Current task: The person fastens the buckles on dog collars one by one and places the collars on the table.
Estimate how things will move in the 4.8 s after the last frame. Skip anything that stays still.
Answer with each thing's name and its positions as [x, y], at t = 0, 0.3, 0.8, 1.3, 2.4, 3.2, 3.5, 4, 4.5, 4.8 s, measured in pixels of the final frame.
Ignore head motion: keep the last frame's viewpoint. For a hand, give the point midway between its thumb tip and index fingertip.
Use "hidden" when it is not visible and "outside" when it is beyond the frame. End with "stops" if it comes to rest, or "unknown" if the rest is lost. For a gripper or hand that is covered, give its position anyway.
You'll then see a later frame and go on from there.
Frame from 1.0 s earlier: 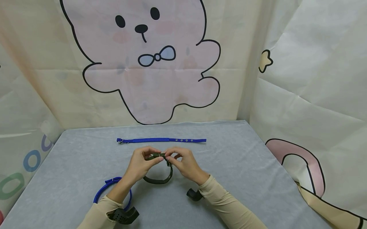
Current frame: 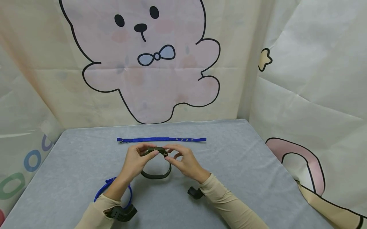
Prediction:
dark green dog collar: [156, 177] [155, 175] [154, 172] [155, 171] [153, 180] [151, 196] [150, 202] [151, 207] stops
left hand: [159, 150] [157, 147] [152, 143] [152, 140] [145, 154] [143, 169] [143, 174] [144, 179] stops
right hand: [165, 154] [166, 153] [167, 151] [169, 149] [165, 155] [163, 172] [163, 178] [163, 183] stops

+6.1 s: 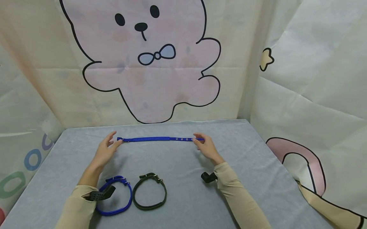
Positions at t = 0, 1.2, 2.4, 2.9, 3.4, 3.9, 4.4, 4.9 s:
blue dog collar: [162, 139] [162, 139] [162, 140] [162, 140] [160, 143] [160, 147] [159, 147] [160, 151]
left hand: [120, 135] [120, 138] [118, 137] [120, 139] [120, 140] [118, 136] [114, 132] [113, 131]
right hand: [195, 137] [205, 136] [205, 133] [202, 132] [200, 131] [202, 130] stops

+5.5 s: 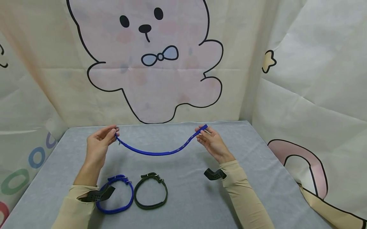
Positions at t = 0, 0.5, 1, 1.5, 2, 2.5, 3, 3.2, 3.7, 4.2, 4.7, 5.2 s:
blue dog collar: [162, 154] [162, 158] [162, 165] [162, 175] [162, 179] [159, 184] stops
left hand: [117, 128] [122, 129] [129, 132] [138, 135] [147, 141] [153, 145] [155, 146] [156, 148] [162, 152] [164, 154] [165, 155] [168, 158]
right hand: [202, 129] [200, 130] [193, 133] [184, 139] [176, 147] [169, 155] [168, 156] stops

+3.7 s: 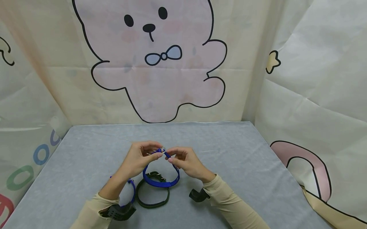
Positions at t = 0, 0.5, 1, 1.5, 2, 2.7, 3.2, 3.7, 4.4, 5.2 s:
blue dog collar: [162, 184] [162, 185] [162, 185] [162, 184] [160, 185] [156, 184] [159, 180] [159, 176] [158, 185] [157, 185]
left hand: [164, 152] [167, 154] [168, 155] [171, 158] [171, 157] [171, 161] [167, 155] [167, 154] [167, 152] [166, 151]
right hand: [169, 157] [169, 158] [169, 156] [168, 155] [170, 155] [170, 153] [175, 146] [174, 146] [174, 149] [171, 152]

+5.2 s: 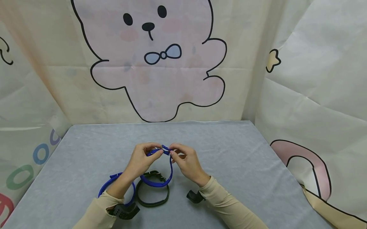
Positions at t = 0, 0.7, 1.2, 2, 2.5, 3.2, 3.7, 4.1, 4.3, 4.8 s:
left hand: [165, 151] [167, 152] [169, 155] [169, 158] [170, 160] [170, 161] [170, 162] stops
right hand: [170, 151] [170, 152] [168, 152] [168, 155] [168, 156] [168, 155] [169, 154] [169, 153] [169, 153] [176, 146]

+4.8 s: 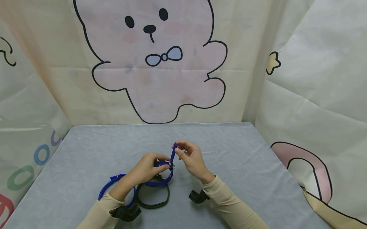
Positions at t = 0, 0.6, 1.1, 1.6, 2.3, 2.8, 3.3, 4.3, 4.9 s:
left hand: [173, 165] [171, 161] [172, 160] [172, 160] [172, 159] [172, 160] [171, 161] [168, 158] [168, 156]
right hand: [177, 147] [182, 142] [182, 142] [181, 143] [175, 149] [173, 151] [172, 153] [171, 155] [173, 150]

